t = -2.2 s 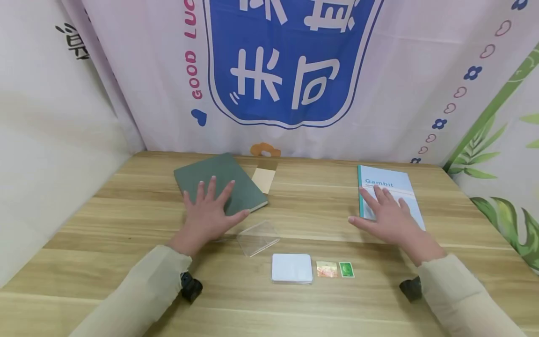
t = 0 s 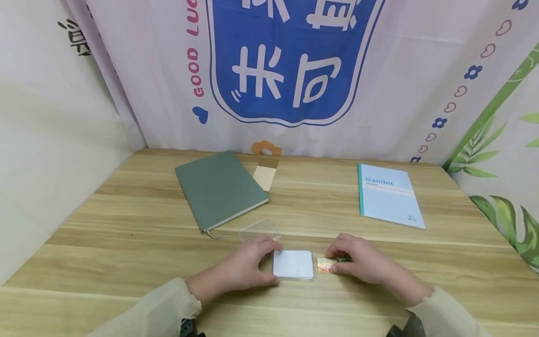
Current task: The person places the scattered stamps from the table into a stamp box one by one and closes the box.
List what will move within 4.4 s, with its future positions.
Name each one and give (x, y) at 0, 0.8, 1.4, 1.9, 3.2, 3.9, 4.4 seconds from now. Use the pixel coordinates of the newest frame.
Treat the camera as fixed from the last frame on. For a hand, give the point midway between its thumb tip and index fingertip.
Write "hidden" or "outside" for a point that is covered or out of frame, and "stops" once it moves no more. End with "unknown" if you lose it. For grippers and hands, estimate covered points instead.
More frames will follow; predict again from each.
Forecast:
orange and yellow stamp: (327, 266) (326, 263) (326, 263) (327, 261) (303, 251) (288, 258) (285, 263)
right hand: (320, 262) (320, 260) (321, 261) (322, 255) (299, 247) (283, 253) (281, 256)

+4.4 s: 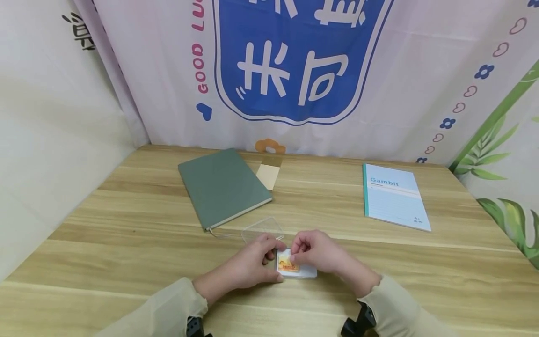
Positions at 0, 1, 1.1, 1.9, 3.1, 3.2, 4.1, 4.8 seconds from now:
right hand: (284, 256) (289, 248) (295, 244) (331, 250) (343, 261) stops

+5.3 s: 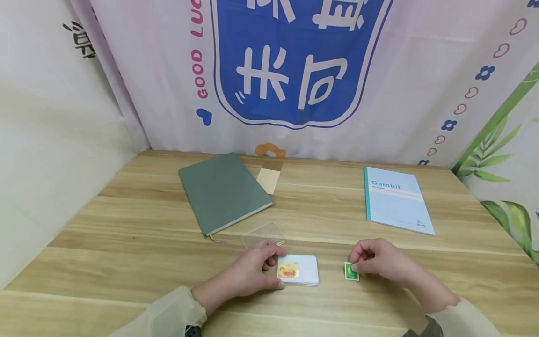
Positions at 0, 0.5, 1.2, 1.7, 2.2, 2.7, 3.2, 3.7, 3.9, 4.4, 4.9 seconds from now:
green stamp: (351, 271) (345, 267) (330, 268) (318, 270) (311, 268) stops
left hand: (278, 270) (278, 270) (278, 270) (278, 270) (279, 269) (279, 268) (279, 268) (273, 254) (259, 241) (244, 243) (251, 244)
right hand: (344, 265) (339, 260) (324, 262) (311, 263) (305, 261) (303, 261) (302, 260) (300, 243) (290, 232) (268, 232) (265, 235)

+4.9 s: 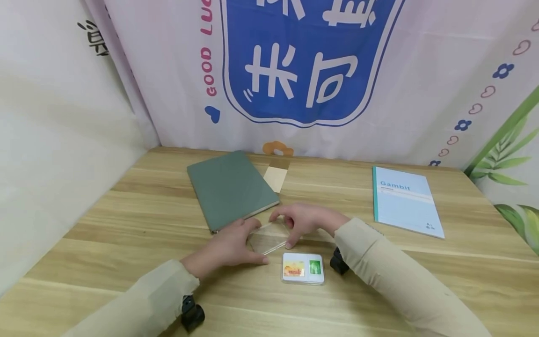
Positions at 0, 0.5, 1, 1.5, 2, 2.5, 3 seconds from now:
clear plastic box lid: (269, 238) (269, 238) (273, 236) (282, 234) (291, 241) (301, 260) (302, 266)
left hand: (257, 242) (257, 241) (259, 240) (266, 237) (275, 245) (283, 256) (284, 261)
right hand: (271, 233) (272, 234) (277, 233) (287, 232) (298, 242) (305, 257) (306, 264)

